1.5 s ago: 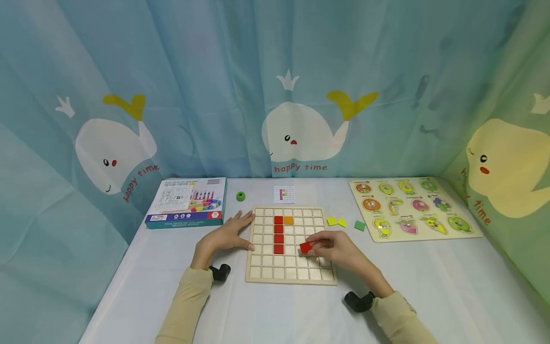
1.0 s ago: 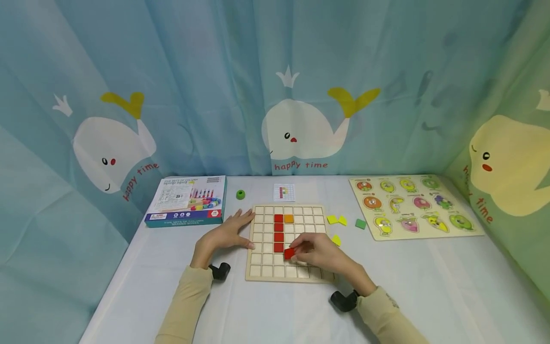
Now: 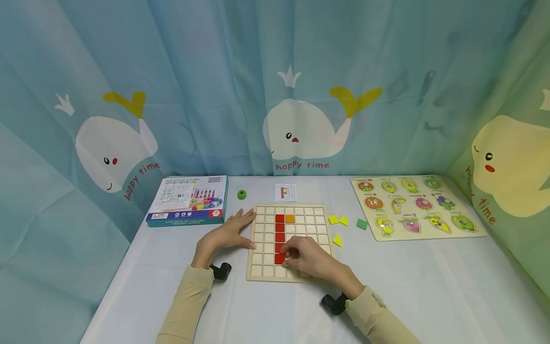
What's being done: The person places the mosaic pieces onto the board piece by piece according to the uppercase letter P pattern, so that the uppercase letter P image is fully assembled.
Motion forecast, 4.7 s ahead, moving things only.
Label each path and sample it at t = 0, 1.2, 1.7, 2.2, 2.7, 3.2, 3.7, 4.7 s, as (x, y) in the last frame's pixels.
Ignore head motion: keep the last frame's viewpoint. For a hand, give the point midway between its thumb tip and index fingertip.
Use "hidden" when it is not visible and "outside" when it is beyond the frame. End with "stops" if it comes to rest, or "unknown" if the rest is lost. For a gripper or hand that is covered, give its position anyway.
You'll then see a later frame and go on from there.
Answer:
yellow square tile: (333, 220) (333, 220) (333, 220) (333, 220) (334, 222) (334, 223) (319, 224) (293, 235)
right hand: (293, 260) (324, 220) (341, 216) (346, 218) (345, 223) (344, 222) (330, 221) (305, 235)

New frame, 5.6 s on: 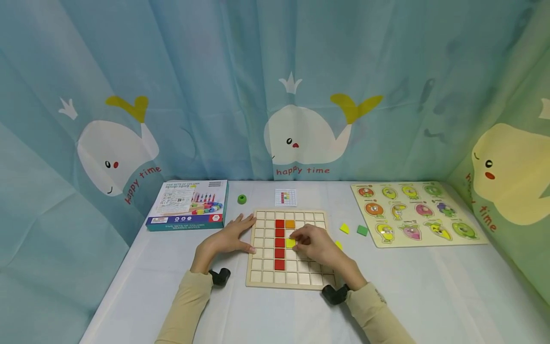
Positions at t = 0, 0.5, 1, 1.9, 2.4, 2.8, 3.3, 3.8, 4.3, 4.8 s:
right hand: (303, 245) (311, 236) (327, 227) (353, 222) (357, 224) (354, 227) (355, 228) (355, 227) (354, 227) (342, 225)

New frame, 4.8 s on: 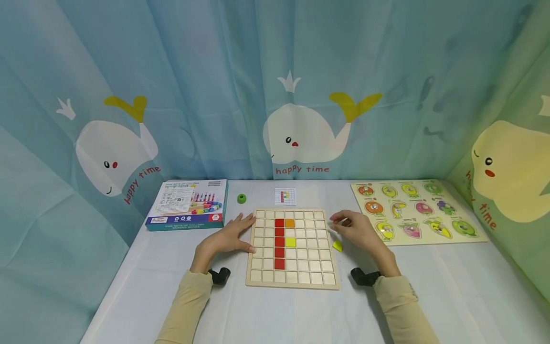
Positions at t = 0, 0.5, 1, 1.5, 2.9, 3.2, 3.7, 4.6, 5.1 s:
yellow square tile: (290, 243) (290, 243) (290, 241) (291, 241) (340, 250) stops
green square tile: (362, 229) (362, 229) (362, 229) (362, 229) hidden hidden (362, 229) (357, 230) (342, 231)
right hand: (341, 223) (319, 231) (302, 242) (302, 241) (357, 241) (369, 234) (374, 230) (368, 229) (350, 228)

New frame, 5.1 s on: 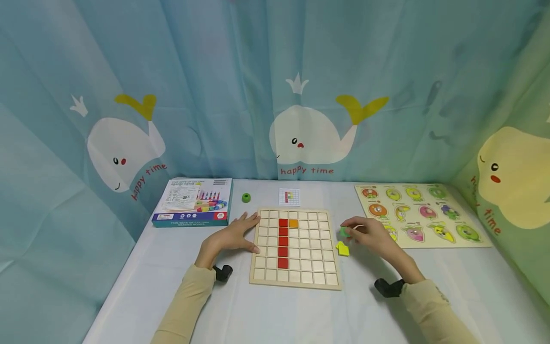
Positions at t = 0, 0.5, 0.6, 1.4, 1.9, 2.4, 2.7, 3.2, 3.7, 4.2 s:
green square tile: (345, 232) (323, 237) (319, 236) (297, 240) stops
right hand: (354, 229) (334, 235) (331, 234) (308, 240) (306, 243) (318, 241) (332, 241) (351, 244) (353, 251) (353, 246)

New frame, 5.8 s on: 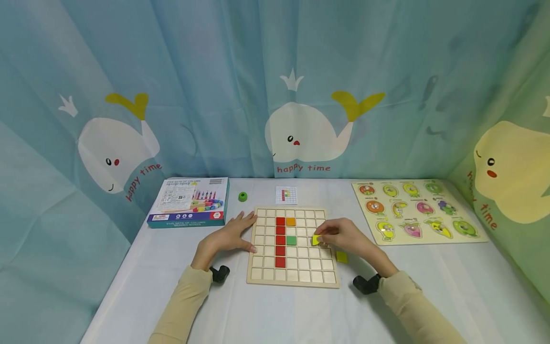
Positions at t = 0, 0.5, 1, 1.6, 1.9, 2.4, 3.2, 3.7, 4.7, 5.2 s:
yellow square tile: (342, 257) (342, 257) (342, 257) (342, 257) (342, 257) (342, 257) (341, 255) (336, 245) (307, 229) (301, 230)
yellow triangle tile: (316, 240) (303, 239) stops
right hand: (328, 238) (316, 237) (312, 237) (321, 236) (333, 241) (351, 252) (353, 255) (346, 243) (321, 228) (315, 231)

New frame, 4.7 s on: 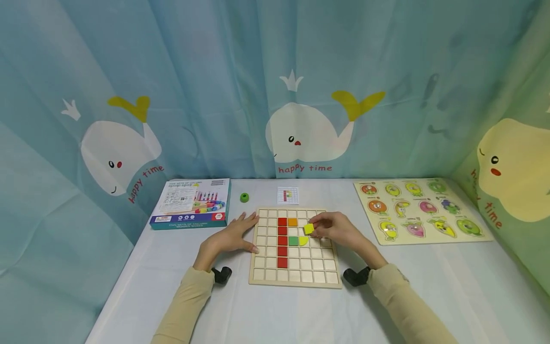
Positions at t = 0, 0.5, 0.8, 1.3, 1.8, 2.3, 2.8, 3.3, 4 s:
yellow triangle tile: (347, 226) (347, 226) (347, 226) (347, 225) (348, 225) (348, 224) (343, 225) (327, 222) (307, 220)
right hand: (323, 228) (317, 231) (317, 231) (329, 228) (349, 224) (356, 225) (353, 223) (337, 219) (316, 217)

